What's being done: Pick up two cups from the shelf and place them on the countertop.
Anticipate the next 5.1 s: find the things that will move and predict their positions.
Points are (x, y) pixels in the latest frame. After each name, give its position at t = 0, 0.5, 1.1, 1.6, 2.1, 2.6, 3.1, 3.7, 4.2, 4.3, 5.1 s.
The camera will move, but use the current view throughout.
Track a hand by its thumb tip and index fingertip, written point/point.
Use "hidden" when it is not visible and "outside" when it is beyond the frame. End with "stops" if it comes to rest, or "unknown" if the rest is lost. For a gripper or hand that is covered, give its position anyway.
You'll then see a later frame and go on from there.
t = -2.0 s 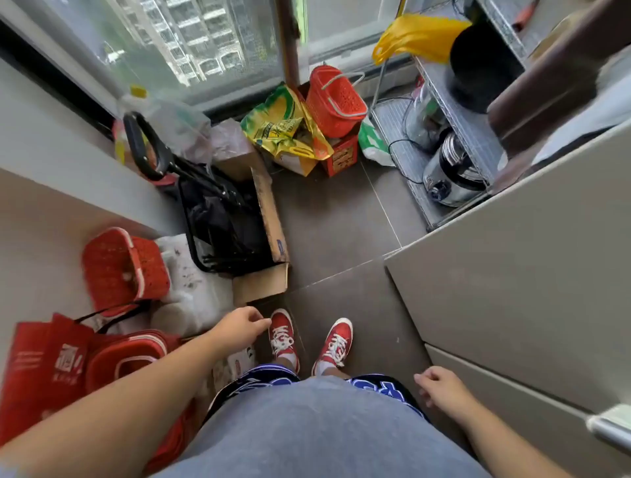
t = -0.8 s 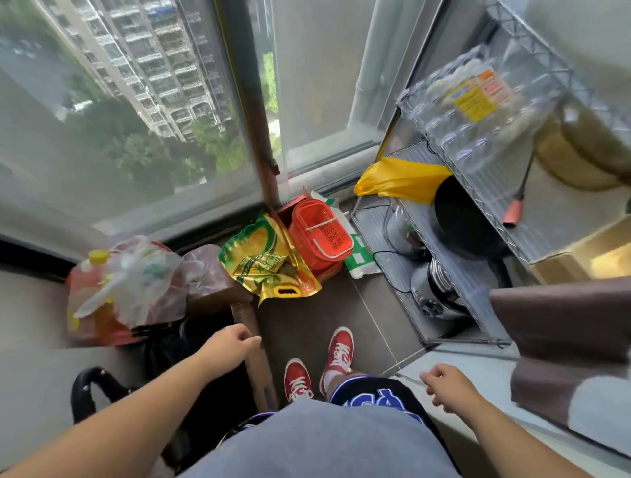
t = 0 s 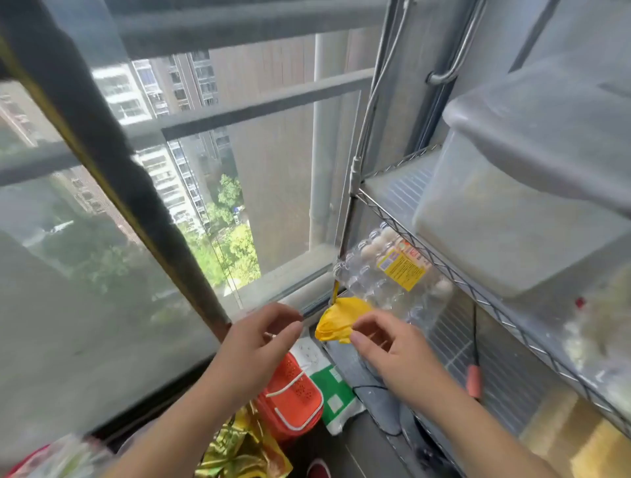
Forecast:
left hand: (299, 323)/(304, 318) (441, 99)/(454, 77) unknown
right hand: (351, 338)/(353, 337) (516, 138)/(535, 99) unknown

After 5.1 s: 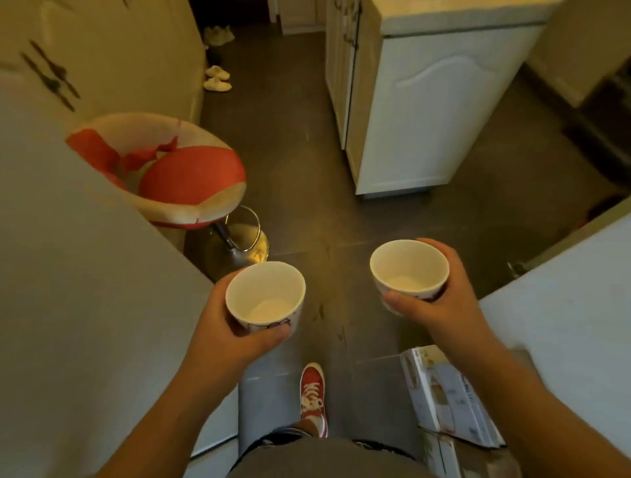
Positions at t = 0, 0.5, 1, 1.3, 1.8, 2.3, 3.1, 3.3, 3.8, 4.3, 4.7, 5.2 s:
white Hello Kitty cup: (266, 298) (422, 140) (464, 83) (472, 57) (572, 30) outside outside outside outside outside outside outside
white patterned cup: (409, 273) (519, 217) (541, 111) (542, 75) (625, 62) outside outside outside outside outside outside outside
left hand: (286, 331)/(255, 272) (434, 154)/(418, 128) (470, 97)/(461, 75) (476, 67)/(471, 51) (570, 39)/(581, 19) outside outside outside outside outside outside outside
right hand: (389, 298)/(420, 237) (496, 220)/(530, 196) (528, 106)/(555, 97) (528, 71)/(557, 61) (597, 64)/outside outside outside outside outside outside outside outside

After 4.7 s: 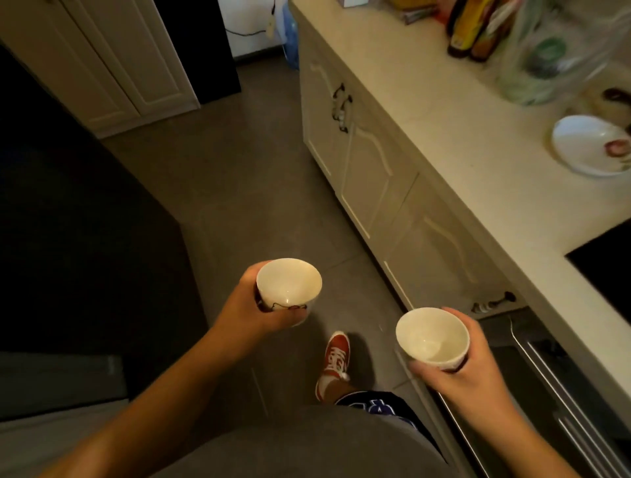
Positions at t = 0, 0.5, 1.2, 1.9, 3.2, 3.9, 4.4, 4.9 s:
white Hello Kitty cup: (289, 287) (273, 180) (298, 57) outside (394, 14) stops
white patterned cup: (432, 339) (377, 167) (385, 85) (402, 2) (420, 14) (416, 32) stops
left hand: (304, 313)/(284, 261) (290, 196)/(269, 158) (304, 63)/(297, 43) outside (388, 19)/(401, 2) (362, 24)/(376, 17) (361, 28)/(377, 16) (359, 30)/(374, 21)
right hand: (407, 373)/(438, 315) (362, 194)/(377, 150) (366, 107)/(389, 72) (386, 8)/outside (400, 20)/(436, 12) (397, 34)/(434, 32) (400, 32)/(436, 29) (394, 35)/(435, 41)

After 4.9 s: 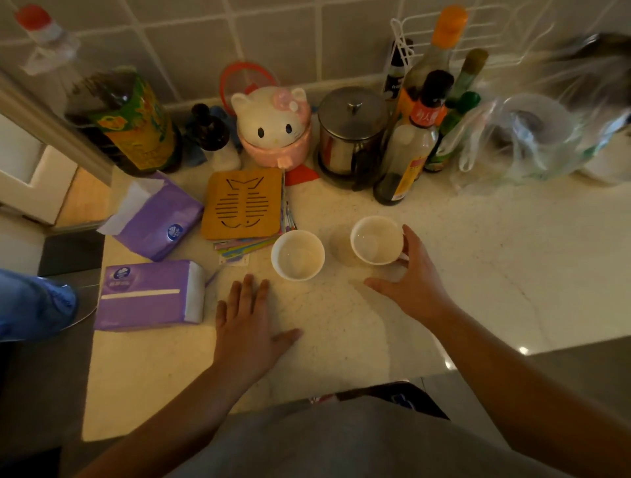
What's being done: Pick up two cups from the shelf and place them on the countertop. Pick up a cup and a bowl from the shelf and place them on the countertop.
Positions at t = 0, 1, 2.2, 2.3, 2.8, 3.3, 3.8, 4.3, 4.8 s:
left hand: (299, 326)/(264, 280) outside/(448, 473) outside outside outside outside outside outside outside
right hand: (364, 282)/(401, 227) outside outside outside outside outside outside outside outside

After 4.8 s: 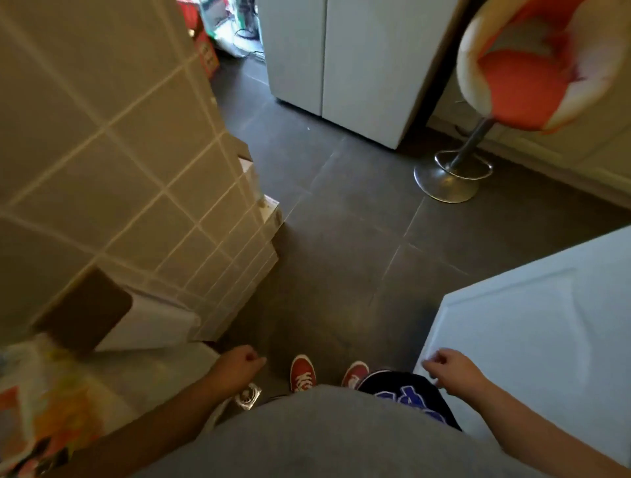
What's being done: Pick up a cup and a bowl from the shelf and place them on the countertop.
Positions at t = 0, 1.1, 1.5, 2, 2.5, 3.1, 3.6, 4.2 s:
left hand: (264, 360)/(259, 369) (296, 179)/(291, 185) (309, 97)/(305, 105) (282, 61)/(282, 66) (211, 56)/(212, 60) outside outside outside
right hand: (422, 363)/(430, 373) (399, 133)/(406, 139) (415, 104)/(420, 107) (360, 47)/(367, 45) (281, 12)/(285, 9) outside outside outside

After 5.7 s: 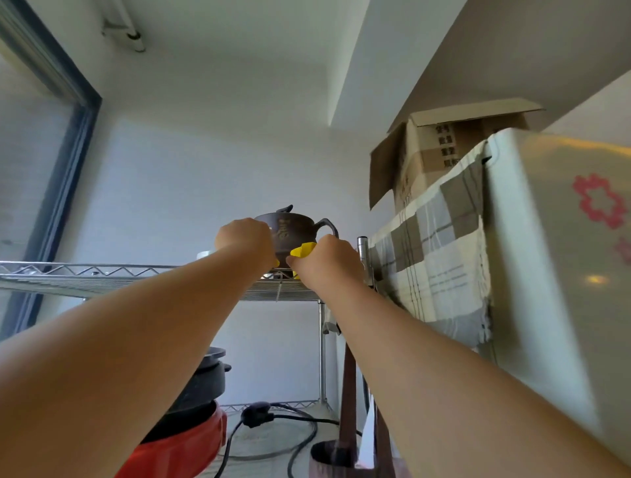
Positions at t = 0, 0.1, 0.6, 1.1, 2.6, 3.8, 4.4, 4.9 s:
white handled cup with donut print: (206, 256) (206, 256) (214, 264) (230, 244) outside hidden hidden hidden
left hand: (262, 257)/(255, 245) (260, 258)/(254, 245) (211, 247)/(204, 251) (199, 234)/(200, 237) unknown
right hand: (288, 252)/(311, 260) (300, 254)/(313, 257) (299, 256)/(307, 248) (301, 232)/(304, 250) unknown

